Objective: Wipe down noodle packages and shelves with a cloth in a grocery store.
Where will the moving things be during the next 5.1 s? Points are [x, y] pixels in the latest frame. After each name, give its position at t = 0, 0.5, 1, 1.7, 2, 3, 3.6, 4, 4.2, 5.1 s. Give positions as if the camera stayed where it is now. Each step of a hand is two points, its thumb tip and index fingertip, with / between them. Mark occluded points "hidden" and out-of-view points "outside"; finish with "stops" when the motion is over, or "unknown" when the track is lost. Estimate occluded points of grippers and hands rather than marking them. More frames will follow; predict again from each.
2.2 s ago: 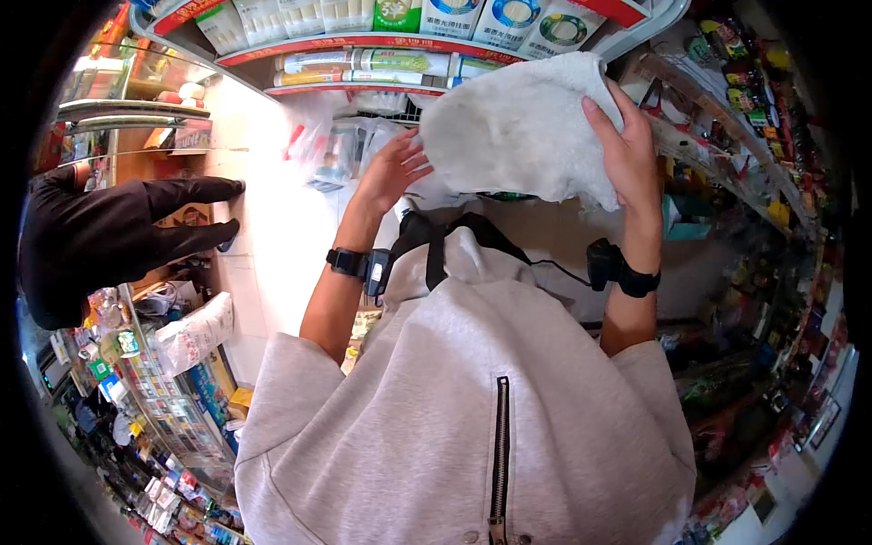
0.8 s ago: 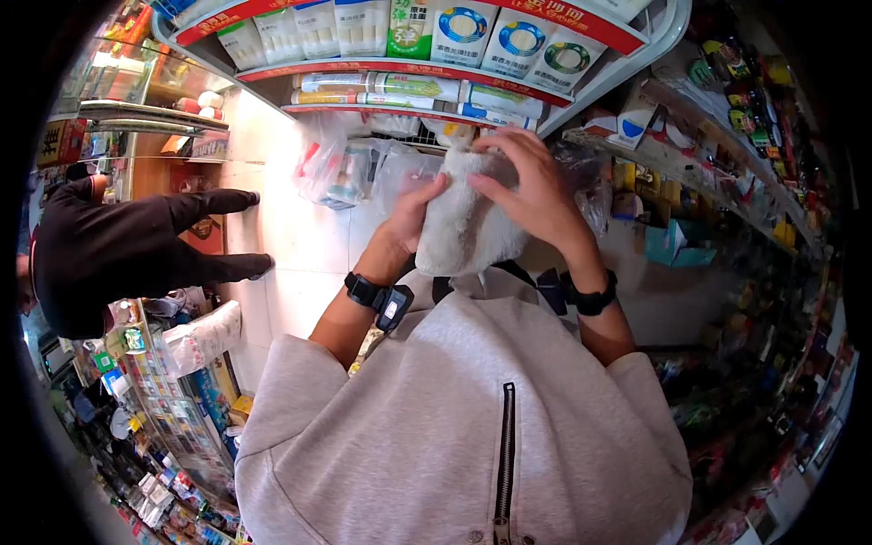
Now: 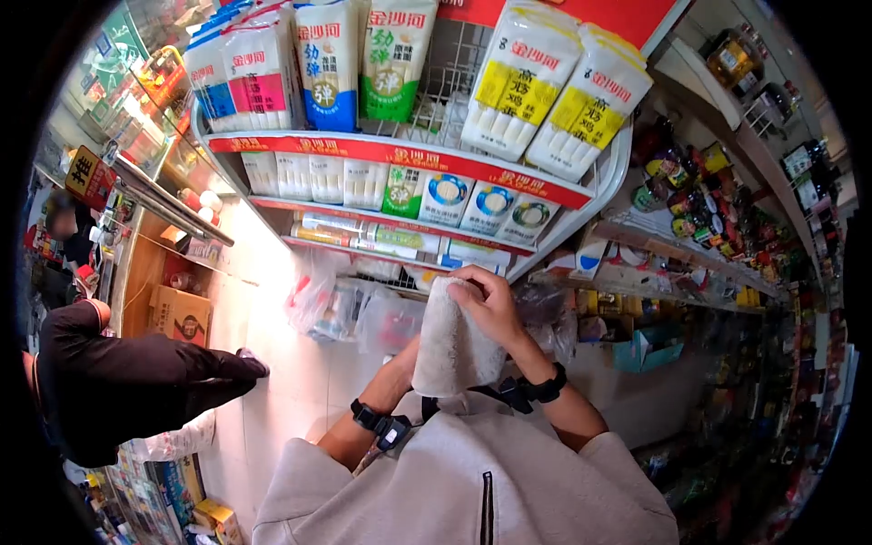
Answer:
white cleaning cloth: [452, 338] [422, 347] [416, 295] [374, 306] [366, 325] [312, 328] [337, 308] [389, 319] [429, 333] [450, 307]
green and white noodle package: [396, 57] [396, 57] [396, 57] [396, 57] [396, 57] [378, 73] [355, 340] [403, 346] [427, 323] [451, 308]
left hand: [443, 316]/[464, 320] [371, 288]/[418, 297] [364, 277]/[370, 269] [345, 304]/[373, 290] [328, 306]/[355, 292] [281, 307]/[303, 291] [335, 286]/[363, 271] [372, 290]/[406, 281] [411, 304]/[442, 292] [421, 275]/[408, 252]
right hand: [449, 287]/[451, 279] [430, 290]/[435, 276] [434, 257]/[446, 249] [401, 320]/[399, 310] [411, 189]/[415, 175] [404, 86]/[432, 56] [404, 350]/[373, 344] [402, 350]/[400, 301] [436, 305]/[428, 264] [460, 280]/[450, 241]

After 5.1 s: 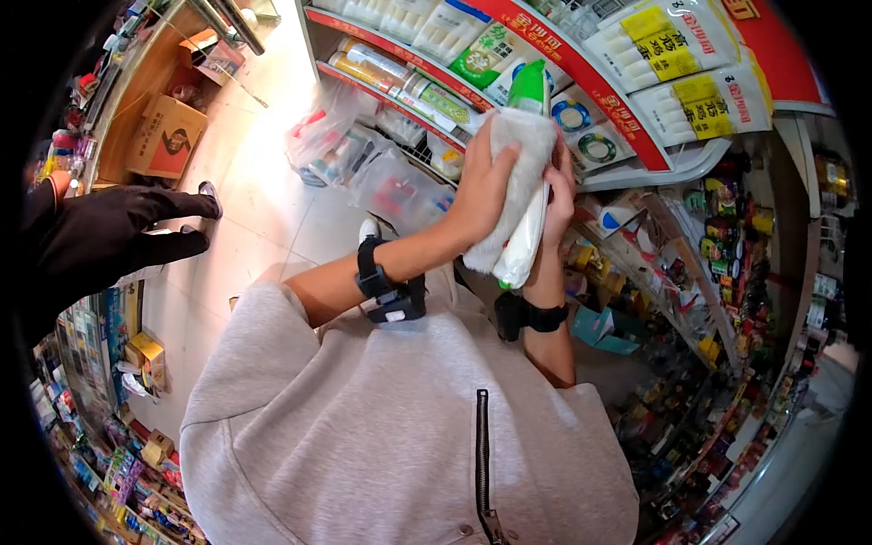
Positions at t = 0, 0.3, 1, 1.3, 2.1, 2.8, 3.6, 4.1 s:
white cleaning cloth: [518, 184] [499, 141] [510, 196] [463, 191] [455, 203] [485, 203] [534, 208] [479, 229]
green and white noodle package: [533, 184] [513, 196] [531, 186] [519, 198] [513, 216] [520, 220] [569, 204] [555, 189]
left hand: [509, 134]/[495, 107] [489, 103]/[490, 83] [504, 214]/[484, 150] [455, 150]/[500, 156] [448, 152]/[493, 160] [485, 146]/[527, 160] [529, 173]/[529, 149] [479, 182]/[497, 183]
right hand: [549, 161]/[549, 119] [535, 176]/[545, 134] [552, 170]/[557, 135] [545, 194]/[542, 171] [536, 206]/[550, 176] [489, 233]/[543, 186] [589, 213]/[576, 174] [621, 179]/[603, 150]

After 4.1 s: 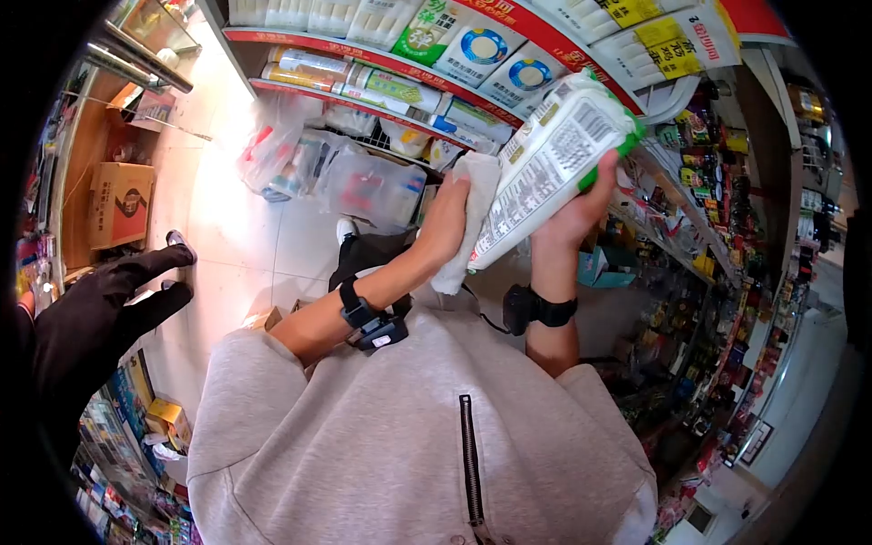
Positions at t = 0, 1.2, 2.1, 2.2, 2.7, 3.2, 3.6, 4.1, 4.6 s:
white cleaning cloth: [470, 218] [428, 247] [442, 253] [448, 250] [457, 283] [473, 281] [476, 283] [467, 275] [454, 281]
green and white noodle package: [548, 170] [452, 196] [592, 246] [612, 242] [641, 202] [618, 198] [580, 195] [564, 196] [573, 197]
left hand: [460, 172]/[476, 166] [380, 153]/[435, 153] [430, 220]/[423, 204] [438, 226]/[426, 207] [457, 313]/[423, 293] [474, 292]/[445, 274] [475, 287]/[450, 270] [470, 277]/[447, 262] [458, 291]/[437, 280]
right hand: [615, 150]/[584, 116] [532, 247]/[536, 224] [655, 257]/[655, 243] [662, 252]/[664, 239] [653, 206]/[655, 194] [619, 200]/[632, 181] [593, 193]/[598, 192] [579, 186]/[588, 192] [594, 188]/[582, 187]

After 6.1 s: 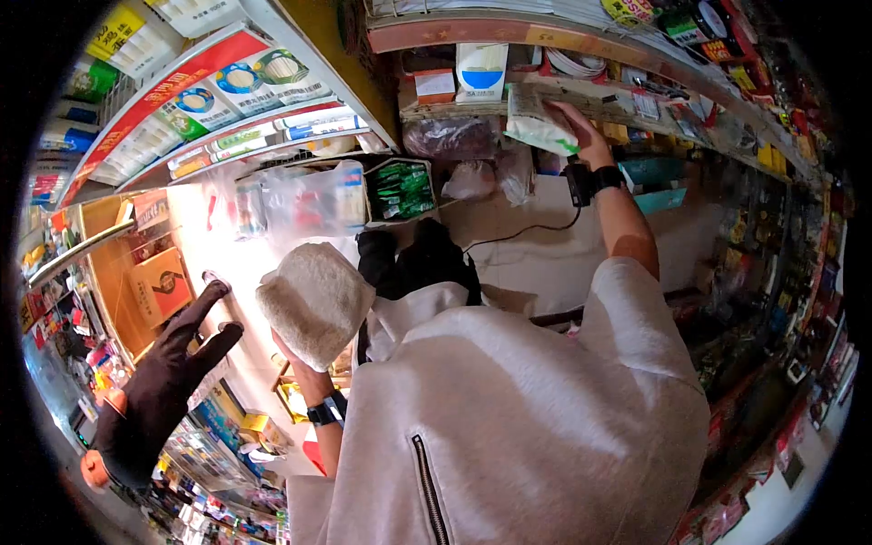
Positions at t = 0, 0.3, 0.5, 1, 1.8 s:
white cleaning cloth: [315, 302] [320, 314] [320, 312] [327, 322] [322, 326]
green and white noodle package: [541, 120] [545, 88] [513, 77] [523, 67] [529, 71]
right hand: [562, 111]/[553, 98] [562, 76]/[537, 78] [546, 64]/[529, 75] [503, 54]/[527, 30] [553, 45]/[564, 42]

